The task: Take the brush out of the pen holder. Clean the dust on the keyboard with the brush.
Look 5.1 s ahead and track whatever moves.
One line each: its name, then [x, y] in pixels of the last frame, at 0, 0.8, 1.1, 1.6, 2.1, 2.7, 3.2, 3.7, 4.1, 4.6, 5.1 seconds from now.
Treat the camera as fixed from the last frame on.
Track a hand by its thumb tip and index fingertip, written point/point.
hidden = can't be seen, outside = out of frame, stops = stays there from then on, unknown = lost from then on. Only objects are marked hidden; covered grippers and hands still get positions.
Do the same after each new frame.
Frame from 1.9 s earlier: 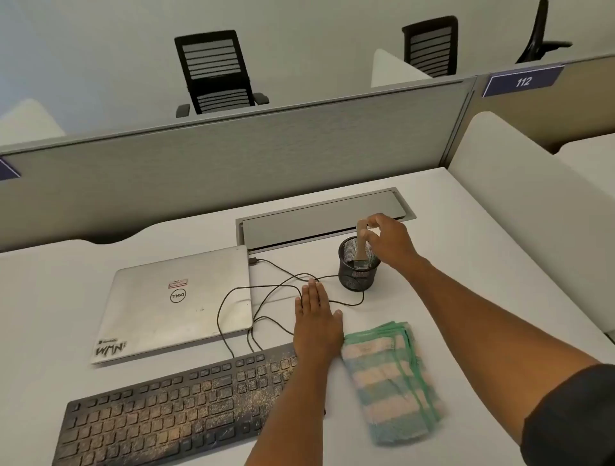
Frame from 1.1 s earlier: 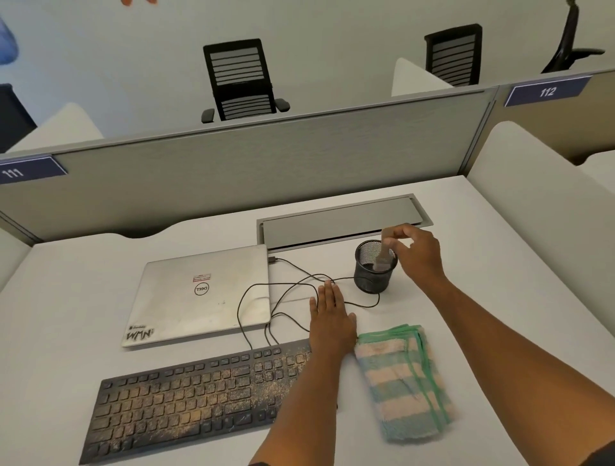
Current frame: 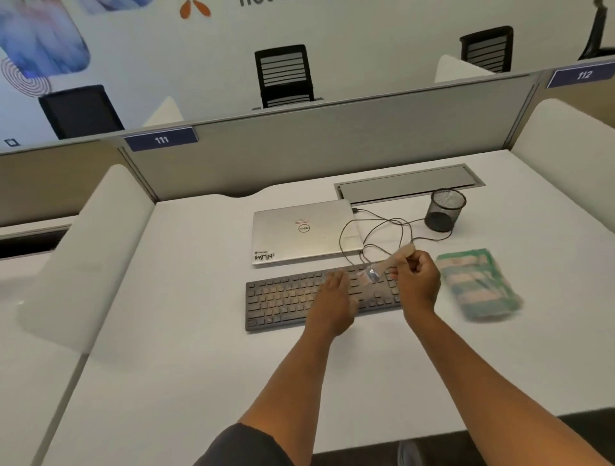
small wooden-handled paintbrush: [385, 265] [302, 294] [291, 297] [266, 282] [242, 279] [244, 298] [244, 305] [241, 311] [248, 310] [246, 307] [258, 297]
left hand: [354, 299]/[343, 271] [298, 311]/[291, 297] [288, 320]/[271, 286] [268, 332]/[236, 290] [266, 324]/[239, 287] [266, 326]/[239, 288] [260, 324]/[239, 288] [261, 324]/[239, 288] stops
right hand: [395, 256]/[395, 259] [312, 287]/[308, 287] [297, 291]/[293, 293] [273, 278]/[267, 279] [243, 274]/[243, 279] [248, 289]/[246, 298] [247, 296]/[243, 305] [247, 308]/[241, 313] [254, 305]/[249, 310] [252, 301]/[250, 303] [262, 291]/[260, 294]

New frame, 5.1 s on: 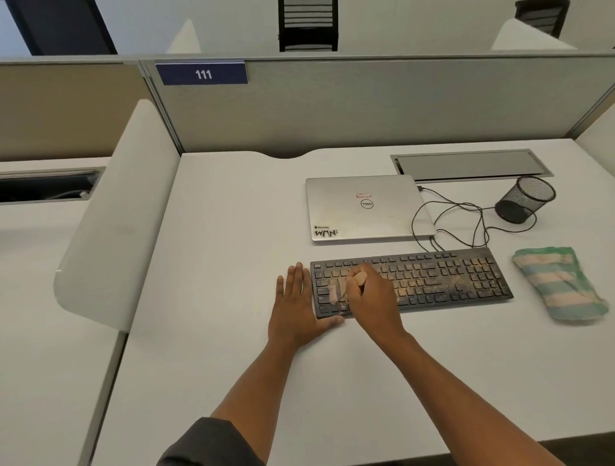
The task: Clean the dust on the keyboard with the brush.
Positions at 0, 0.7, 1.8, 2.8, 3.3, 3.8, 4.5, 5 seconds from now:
small wooden-handled paintbrush: [347, 284] [330, 278] [340, 264] [330, 258] [331, 256] [341, 263] [344, 276] [348, 274]
right hand: [352, 278]/[350, 282] [338, 270]/[336, 274] [349, 253]/[344, 261] [337, 245]/[334, 251] [339, 242]/[338, 250] [347, 249]/[346, 259] [345, 270]/[346, 276] [350, 267]/[346, 276]

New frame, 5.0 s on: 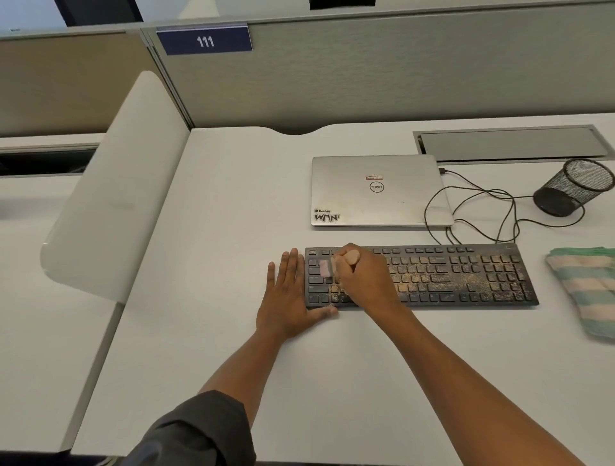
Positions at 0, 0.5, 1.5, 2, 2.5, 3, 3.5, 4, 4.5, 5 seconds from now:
small wooden-handled paintbrush: [338, 264] [344, 265] [353, 265] [356, 255] [367, 248] [355, 245] [347, 245] [337, 264] [342, 268] [338, 280]
right hand: [340, 257]/[335, 266] [349, 260]/[345, 264] [361, 271]/[354, 262] [366, 255]/[359, 254] [371, 241]/[367, 243] [363, 239]/[358, 241] [353, 243]/[347, 243] [347, 260]/[342, 260] [354, 265]/[348, 264] [350, 275]/[343, 275]

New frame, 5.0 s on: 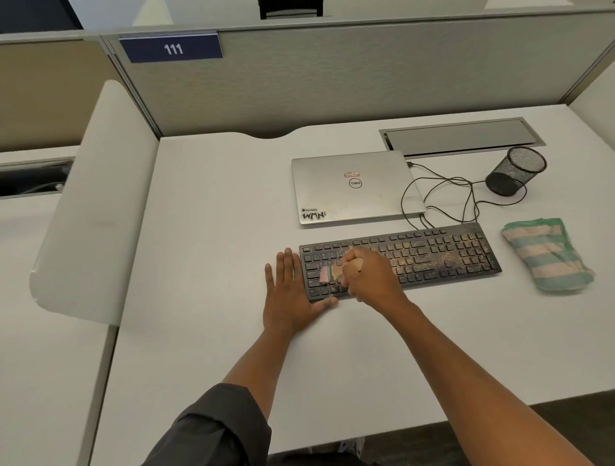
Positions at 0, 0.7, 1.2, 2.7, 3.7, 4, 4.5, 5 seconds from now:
small wooden-handled paintbrush: [339, 271] [356, 272] [362, 274] [366, 282] [372, 258] [354, 255] [356, 248] [360, 241]
right hand: [350, 266]/[343, 266] [365, 267]/[360, 266] [373, 272]/[367, 270] [369, 276]/[365, 279] [375, 246]/[371, 255] [359, 246]/[357, 253] [363, 235]/[362, 244] [365, 228]/[363, 235]

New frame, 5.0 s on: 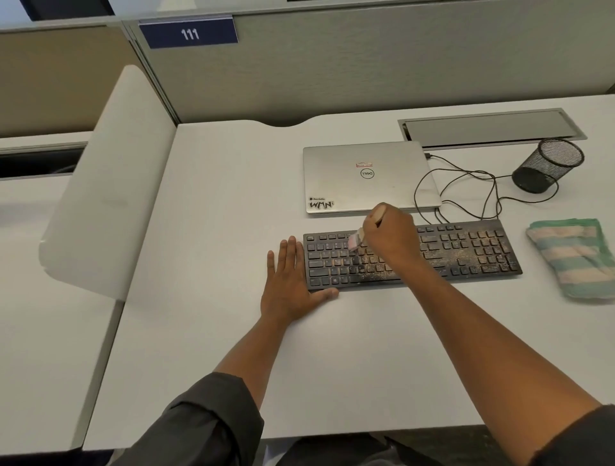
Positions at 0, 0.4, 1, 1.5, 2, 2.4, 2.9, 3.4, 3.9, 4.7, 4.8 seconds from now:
small wooden-handled paintbrush: [364, 231] [360, 229] [373, 239] [373, 245] [375, 252] [363, 263] [369, 267] [373, 273] [379, 272] [383, 259] [377, 261]
right hand: [370, 218]/[368, 225] [363, 219]/[360, 223] [378, 227]/[374, 233] [380, 236]/[376, 239] [380, 242]/[375, 245] [368, 253]/[364, 257] [377, 257]/[373, 260] [380, 267]/[375, 269] [388, 265]/[383, 267] [390, 245]/[386, 252] [383, 246]/[380, 254]

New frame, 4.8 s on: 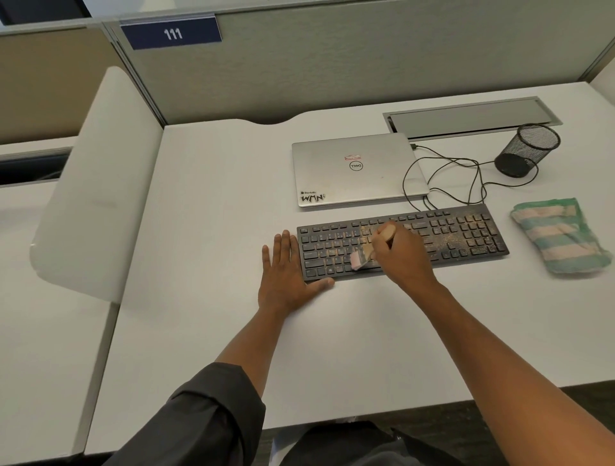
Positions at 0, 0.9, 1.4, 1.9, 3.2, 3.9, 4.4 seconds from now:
small wooden-handled paintbrush: [371, 248] [372, 242] [377, 234] [377, 231] [369, 217] [390, 214] [395, 221]
right hand: [376, 232]/[373, 241] [378, 226]/[377, 231] [381, 217]/[379, 224] [384, 213]/[381, 220] [374, 202]/[372, 209] [395, 197]/[393, 206] [403, 202]/[401, 211]

